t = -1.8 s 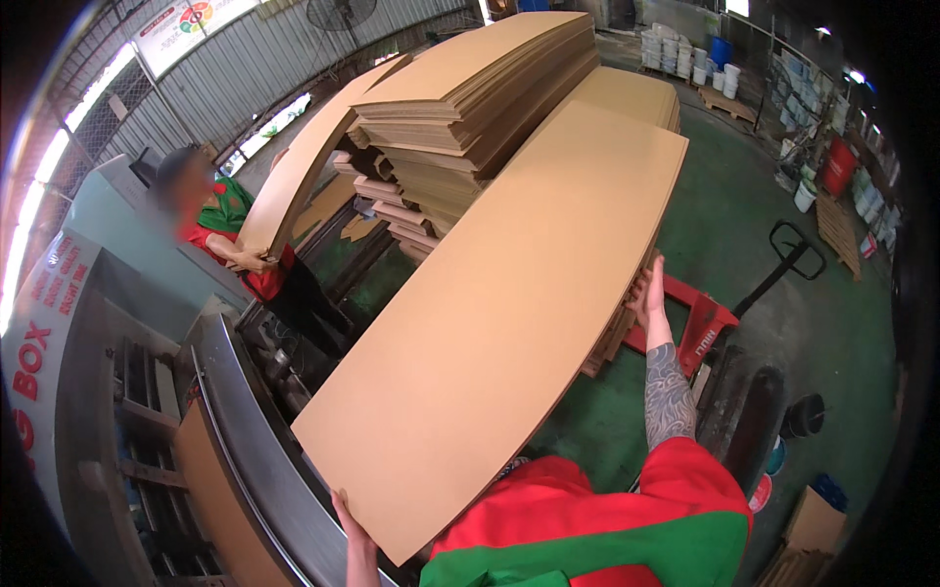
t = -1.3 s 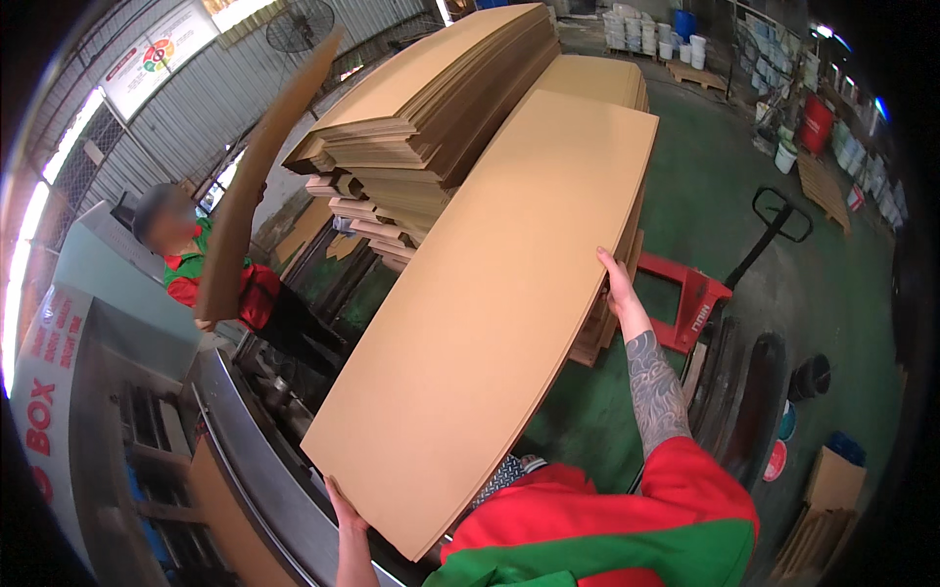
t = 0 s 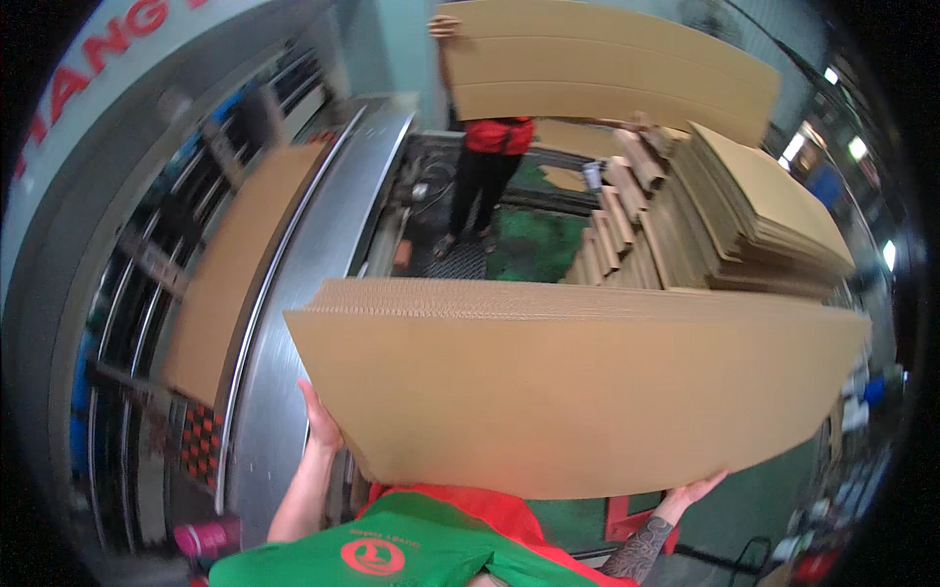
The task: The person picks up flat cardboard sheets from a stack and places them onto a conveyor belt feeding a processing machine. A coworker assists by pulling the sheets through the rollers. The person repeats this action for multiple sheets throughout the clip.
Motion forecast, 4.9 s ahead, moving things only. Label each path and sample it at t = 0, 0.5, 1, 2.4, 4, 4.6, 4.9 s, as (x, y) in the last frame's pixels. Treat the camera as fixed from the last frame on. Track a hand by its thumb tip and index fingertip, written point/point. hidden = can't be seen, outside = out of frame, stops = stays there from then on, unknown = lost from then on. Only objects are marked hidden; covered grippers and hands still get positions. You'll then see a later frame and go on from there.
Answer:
bundle of brown cardboard sheets: (566, 384) (499, 377) (418, 476) (248, 479) (224, 514) (222, 485) (215, 478)
left hand: (295, 387)/(334, 360) (241, 447)/(261, 419) (220, 581)/(217, 551) outside outside (172, 539)/(169, 537) (193, 537)/(175, 527)
right hand: (728, 471)/(719, 449) (748, 392)/(737, 367) (559, 372)/(525, 352) (268, 343)/(268, 312) (210, 362)/(206, 345) (203, 372)/(203, 354) (213, 411)/(188, 375)

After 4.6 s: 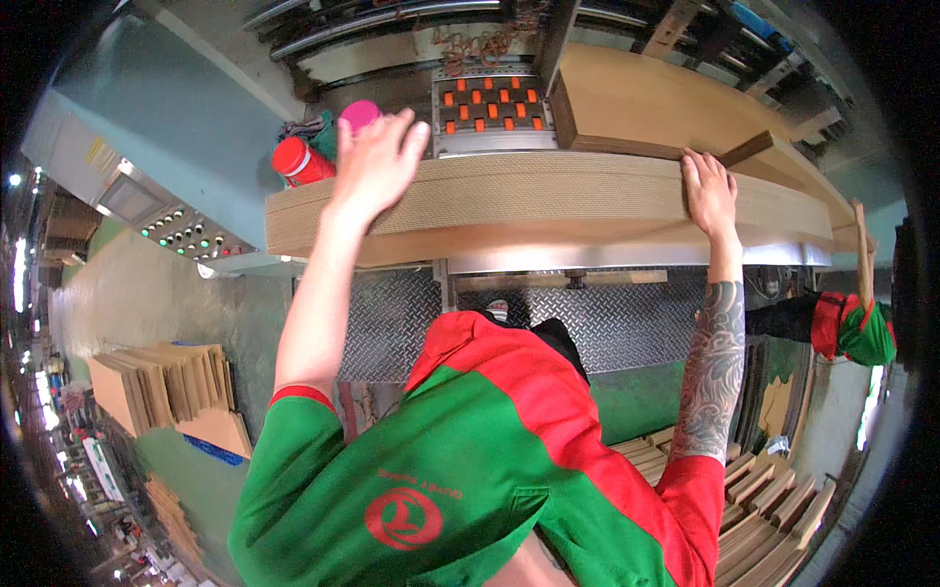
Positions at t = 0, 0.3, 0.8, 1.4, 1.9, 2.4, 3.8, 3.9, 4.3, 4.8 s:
bundle of brown cardboard sheets: (551, 203) (563, 198) (550, 251) (559, 286) (555, 293) (562, 264) (563, 276) stops
left hand: (415, 132)/(399, 118) (459, 179)/(442, 133) (458, 282)/(445, 207) (464, 321)/(452, 246) (473, 305)/(450, 205) (482, 276)/(456, 179) (515, 178)/(497, 157) (518, 179)/(501, 158) (521, 169)/(504, 151) (506, 165)/(490, 148)
right hand: (686, 163)/(690, 151) (664, 195)/(684, 145) (676, 274)/(684, 205) (687, 298)/(688, 222) (687, 289)/(690, 204) (686, 140)/(686, 101) (573, 152)/(573, 142) (577, 151)/(576, 142) (584, 144)/(583, 138) (571, 159)/(572, 152)

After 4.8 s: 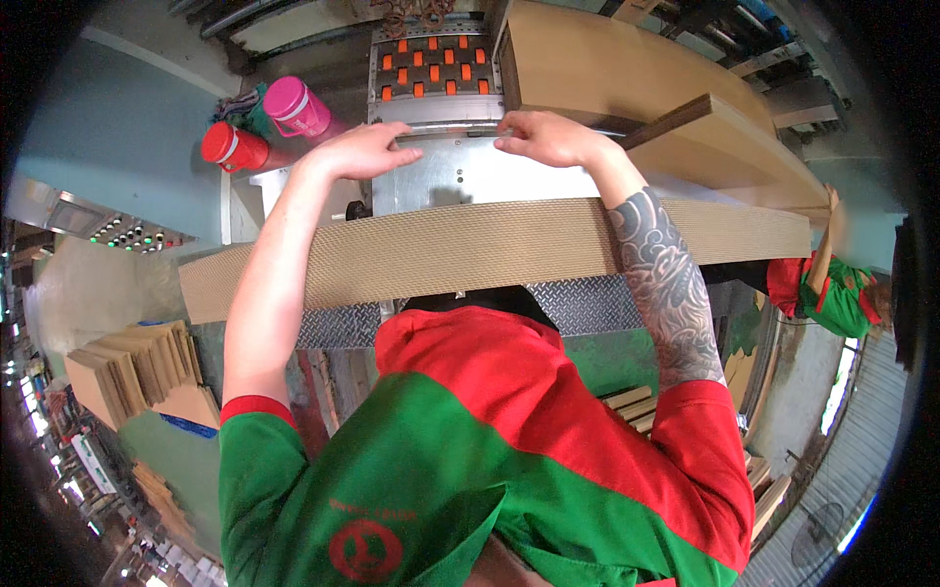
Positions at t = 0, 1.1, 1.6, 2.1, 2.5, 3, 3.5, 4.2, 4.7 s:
left hand: (419, 154)/(409, 130) (420, 135)/(410, 115) (422, 134)/(414, 115) (421, 129)/(413, 106) (428, 130)/(415, 108) (427, 123)/(418, 101) stops
right hand: (497, 145)/(504, 133) (462, 201)/(463, 178) (453, 200)/(458, 178) (461, 219)/(463, 196) (463, 224)/(464, 196) (464, 215)/(464, 189) (461, 209)/(460, 184) unknown

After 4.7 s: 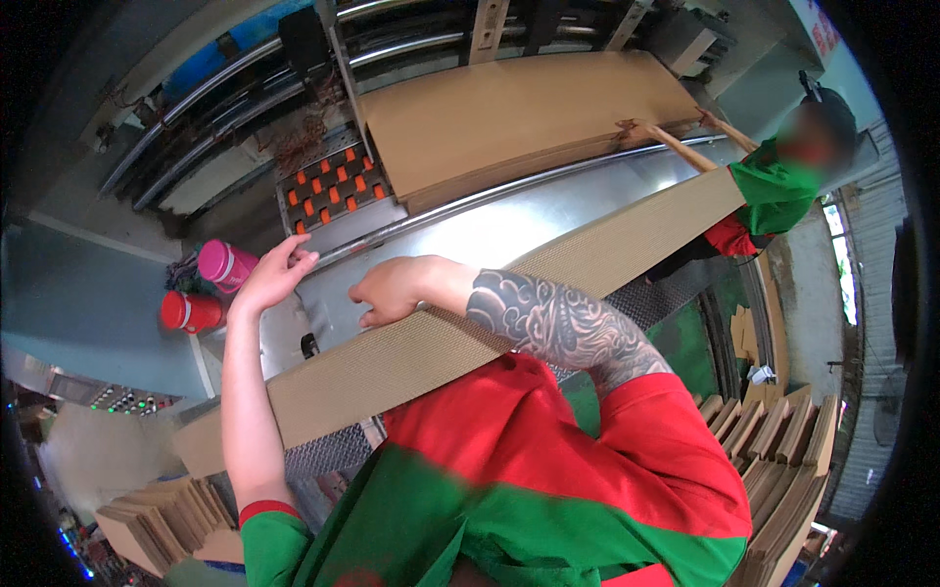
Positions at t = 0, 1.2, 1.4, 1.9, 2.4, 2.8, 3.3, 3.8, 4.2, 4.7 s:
bundle of brown cardboard sheets: (455, 342) (455, 342) (455, 342) (455, 342) (455, 342) (455, 342) (455, 342) (455, 342) (479, 299) (454, 316)
left hand: (314, 258)/(307, 238) (318, 266)/(309, 247) (319, 267)/(310, 247) (320, 267)/(310, 248) (319, 265)/(310, 246) (315, 260)/(307, 242) (309, 257)/(305, 238) (308, 251)/(303, 233) (313, 245)/(308, 224) (136, 374)/(133, 348)
right hand: (365, 328)/(361, 302) (369, 337)/(363, 308) (370, 339)/(363, 309) (371, 338)/(365, 309) (370, 335)/(363, 308) (367, 331)/(361, 304) (362, 322)/(360, 297) (351, 319)/(351, 292) (385, 402)/(336, 317) (388, 400)/(350, 318)

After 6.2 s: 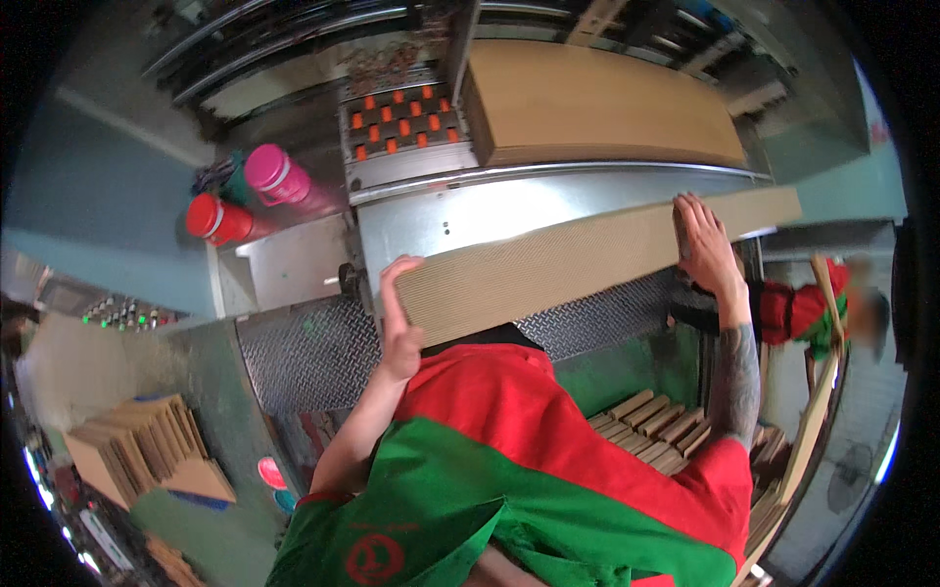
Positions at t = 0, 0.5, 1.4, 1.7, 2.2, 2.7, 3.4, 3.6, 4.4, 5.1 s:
bundle of brown cardboard sheets: (595, 257) (645, 205) (642, 219) (618, 200) (639, 211) (670, 220) (664, 217) (661, 209) (666, 198) (646, 202)
left hand: (432, 327)/(408, 262) (543, 270)/(512, 195) (530, 227)/(522, 171) (607, 234)/(585, 162) (602, 232)/(579, 160) (607, 213)/(582, 141) (604, 216)/(578, 145) (607, 222)/(580, 148) (605, 217)/(576, 141) (606, 225)/(578, 150)
right hand: (683, 255)/(680, 198) (696, 222)/(697, 169) (668, 238)/(685, 175) (664, 225)/(678, 169) (545, 370)/(560, 360) (539, 464)/(535, 465) (514, 448)/(511, 452) (506, 435)/(507, 435) (516, 426)/(516, 426) (519, 421)/(520, 420)

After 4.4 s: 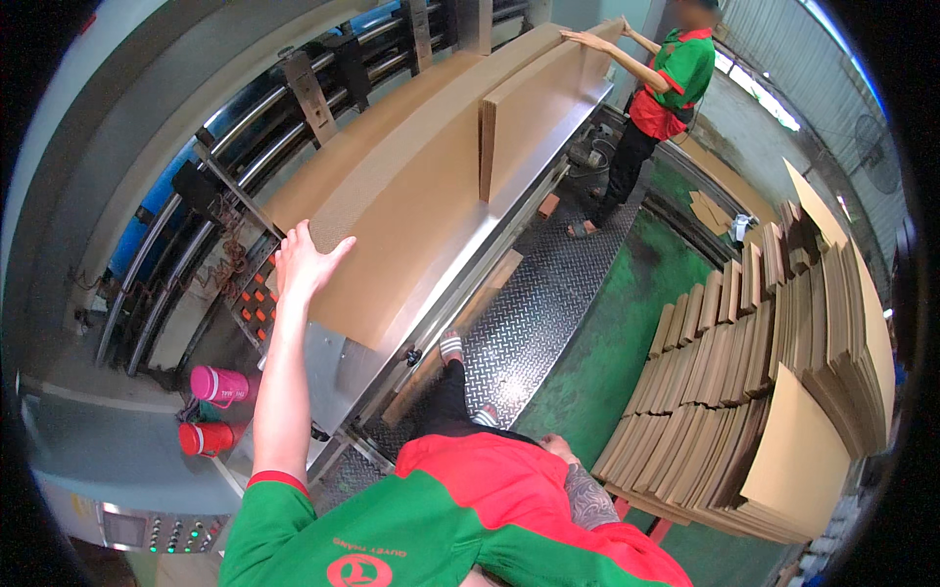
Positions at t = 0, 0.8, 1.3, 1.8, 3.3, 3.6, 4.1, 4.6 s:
bundle of brown cardboard sheets: (419, 176) (404, 196) (408, 198) (425, 187) (424, 175) (412, 193) (407, 194) (417, 188)
thinner bundle of brown cardboard sheets: hidden hidden hidden (408, 133) (384, 169) (408, 181) (412, 180) (393, 155)
left hand: (351, 243)/(299, 221) (358, 247)/(305, 224) (360, 246)/(307, 224) (365, 250)/(307, 225) (310, 290)/(258, 291) (353, 316)/(328, 306) (352, 318)/(332, 313) (352, 273)/(343, 271)
right hand: (535, 442)/(540, 441) (534, 436)/(539, 434) (537, 431)/(543, 429) (537, 433)/(542, 432) (374, 292)/(348, 253) (400, 296)/(365, 262) (403, 303)/(365, 266) (399, 303)/(363, 269)

